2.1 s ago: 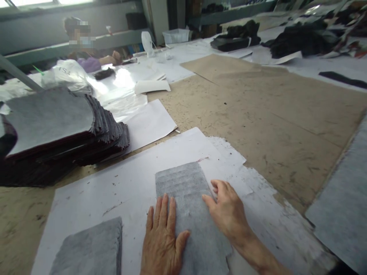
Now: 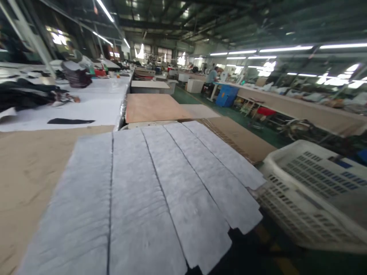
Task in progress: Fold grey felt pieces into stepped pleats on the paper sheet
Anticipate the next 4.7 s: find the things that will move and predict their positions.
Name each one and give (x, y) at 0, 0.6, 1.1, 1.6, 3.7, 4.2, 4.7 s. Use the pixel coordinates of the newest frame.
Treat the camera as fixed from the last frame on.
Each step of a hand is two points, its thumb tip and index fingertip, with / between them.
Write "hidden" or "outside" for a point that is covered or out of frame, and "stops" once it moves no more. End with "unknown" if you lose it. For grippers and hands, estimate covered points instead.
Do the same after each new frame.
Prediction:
fanned stack of grey felt pieces: hidden (227, 204) (265, 187) (261, 185) stops

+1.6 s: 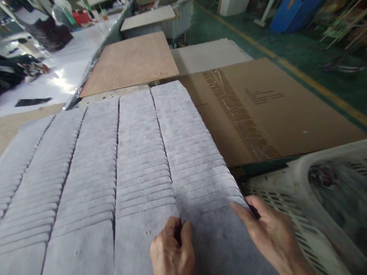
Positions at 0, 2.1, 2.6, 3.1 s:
fanned stack of grey felt pieces: (212, 233) (217, 226) (213, 222) (215, 226)

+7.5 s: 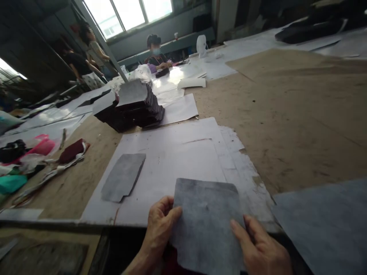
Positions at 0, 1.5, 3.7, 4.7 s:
thin stack of grey felt pieces: (208, 225) (182, 172) (185, 166) (185, 166)
left hand: (185, 207)/(183, 206) (173, 170)/(175, 164) (116, 167)/(113, 164) (115, 162)/(120, 162)
right hand: (233, 220)/(236, 222) (184, 148)/(183, 148) (149, 166)/(153, 165) (130, 157)/(133, 157)

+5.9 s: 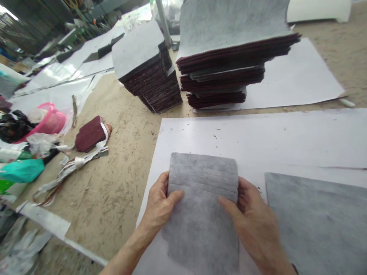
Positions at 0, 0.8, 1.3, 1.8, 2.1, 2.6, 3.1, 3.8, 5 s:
stepped stack of grey felt pieces: (203, 212) (199, 210) (200, 209) (199, 206) (198, 205) (198, 207) (197, 207) (199, 206) (196, 211)
left hand: (181, 194)/(179, 178) (192, 210)/(186, 184) (182, 177)/(178, 165) (173, 170)/(169, 176) (172, 170)/(169, 177) (172, 170)/(169, 166) (177, 175)/(173, 164) (175, 176)/(171, 177) (176, 187)/(173, 176)

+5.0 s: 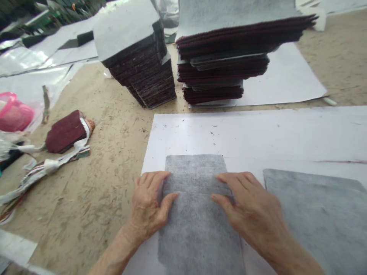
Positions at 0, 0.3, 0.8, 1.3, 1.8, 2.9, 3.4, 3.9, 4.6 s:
stepped stack of grey felt pieces: (198, 214) (199, 216) (199, 213) (198, 214) (198, 218) stops
left hand: (172, 189)/(170, 176) (175, 191)/(168, 183) (168, 188)/(160, 198) (168, 187)/(160, 198) (172, 196)/(169, 181) (168, 194)/(162, 202) (167, 196)/(162, 201) (171, 204)/(169, 194) (167, 199)/(165, 205)
right hand: (220, 186)/(219, 178) (219, 191)/(222, 188) (223, 189)/(234, 206) (221, 190)/(234, 204) (227, 200)/(224, 187) (223, 200)/(234, 214) (228, 196)/(232, 200) (221, 203)/(220, 197) (224, 203)/(226, 214)

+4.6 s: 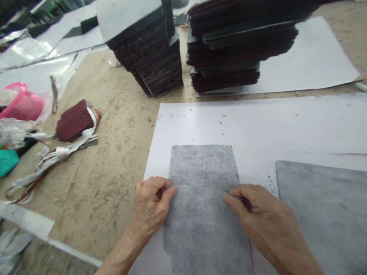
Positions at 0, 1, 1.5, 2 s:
left hand: (173, 188)/(171, 193) (172, 186)/(166, 193) (172, 185)/(167, 194) (170, 187)/(166, 183)
right hand: (232, 193)/(234, 204) (232, 188)/(236, 194) (235, 189)/(240, 199) (236, 194)/(243, 184)

